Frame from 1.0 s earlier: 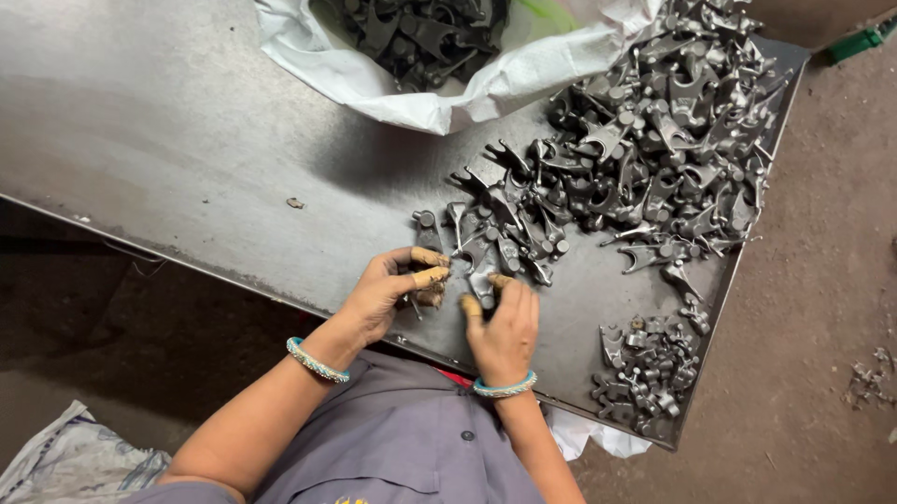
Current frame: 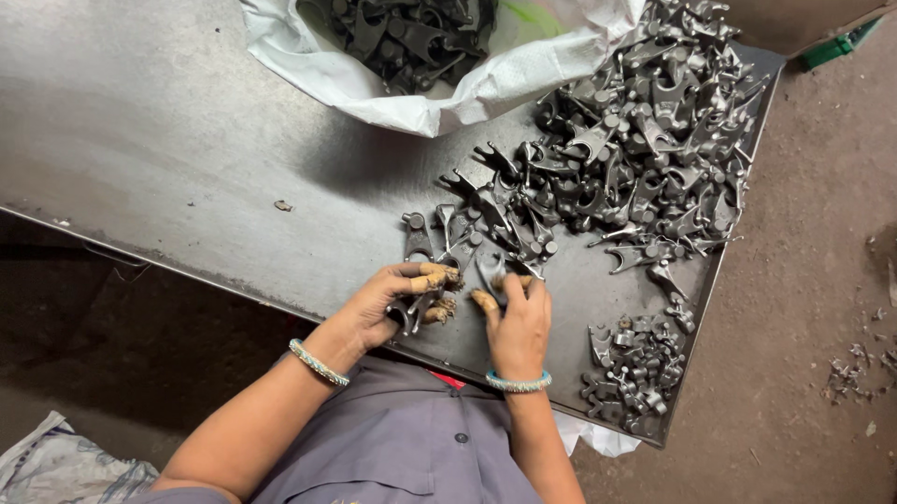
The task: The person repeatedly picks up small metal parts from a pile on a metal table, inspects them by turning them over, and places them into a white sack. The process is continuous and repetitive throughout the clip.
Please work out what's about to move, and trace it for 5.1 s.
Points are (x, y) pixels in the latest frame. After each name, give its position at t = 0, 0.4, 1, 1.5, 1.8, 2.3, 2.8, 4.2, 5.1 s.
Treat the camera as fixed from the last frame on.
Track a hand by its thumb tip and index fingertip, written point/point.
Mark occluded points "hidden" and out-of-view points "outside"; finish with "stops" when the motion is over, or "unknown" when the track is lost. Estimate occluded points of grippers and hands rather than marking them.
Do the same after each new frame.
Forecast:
bunch of metal shift forks: (418, 305) (425, 315) (437, 337) (423, 329) (439, 333) (425, 323) (434, 331) hidden hidden
shiny metal shift fork: (489, 279) (515, 313) (459, 317) (444, 306) (464, 312) (451, 304) (458, 312) hidden hidden
grey metal shift fork: (524, 266) (524, 266) (517, 262) (518, 284) (537, 302) (451, 292) (462, 301) hidden hidden
grey metal shift fork: hidden hidden hidden hidden (511, 291) (511, 298) (535, 310) (547, 301) hidden
left hand: (436, 275)/(454, 269) (444, 285)/(460, 278) (458, 273)/(491, 297) (447, 268)/(479, 286) (463, 278)/(491, 286) (438, 256)/(476, 270) (451, 272)/(485, 282) (483, 273)/(477, 244) (418, 265)/(384, 203)
right hand: (482, 296)/(499, 278) (527, 319)/(530, 316) (510, 279)/(529, 267) (523, 295)/(539, 288) (551, 314)/(539, 307) (509, 310)/(529, 292) (556, 318)/(546, 306) (563, 317)/(559, 292) (535, 270)/(563, 253)

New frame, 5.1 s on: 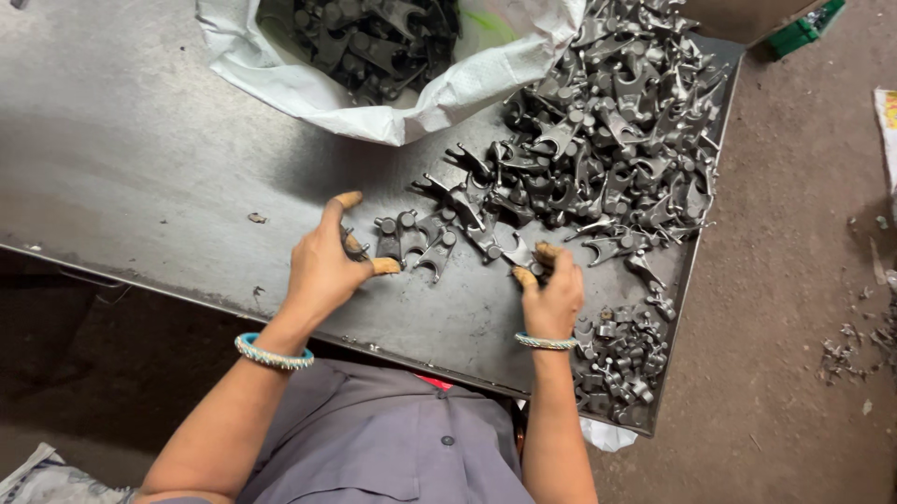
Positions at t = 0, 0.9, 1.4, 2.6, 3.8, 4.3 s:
shiny metal shift fork: (523, 256) (431, 295) (408, 285) (403, 301) hidden hidden
dark metal shift fork: (387, 241) (415, 324) (404, 313) (415, 320) hidden hidden
grey metal shift fork: (437, 253) (470, 256) (511, 288) (435, 286) hidden hidden
dark metal shift fork: hidden hidden (437, 244) (437, 244) (442, 262) (475, 288)
left hand: (400, 270)/(362, 210) (417, 261)/(451, 276) (388, 245)/(441, 261) (421, 271)/(443, 266) (444, 278)/(441, 245) (462, 294)/(463, 296)
right hand: (518, 268)/(545, 250) (478, 270)/(492, 241) (522, 291)/(522, 283) (453, 300)/(465, 283) (520, 326)/(528, 290) (511, 319)/(507, 295)

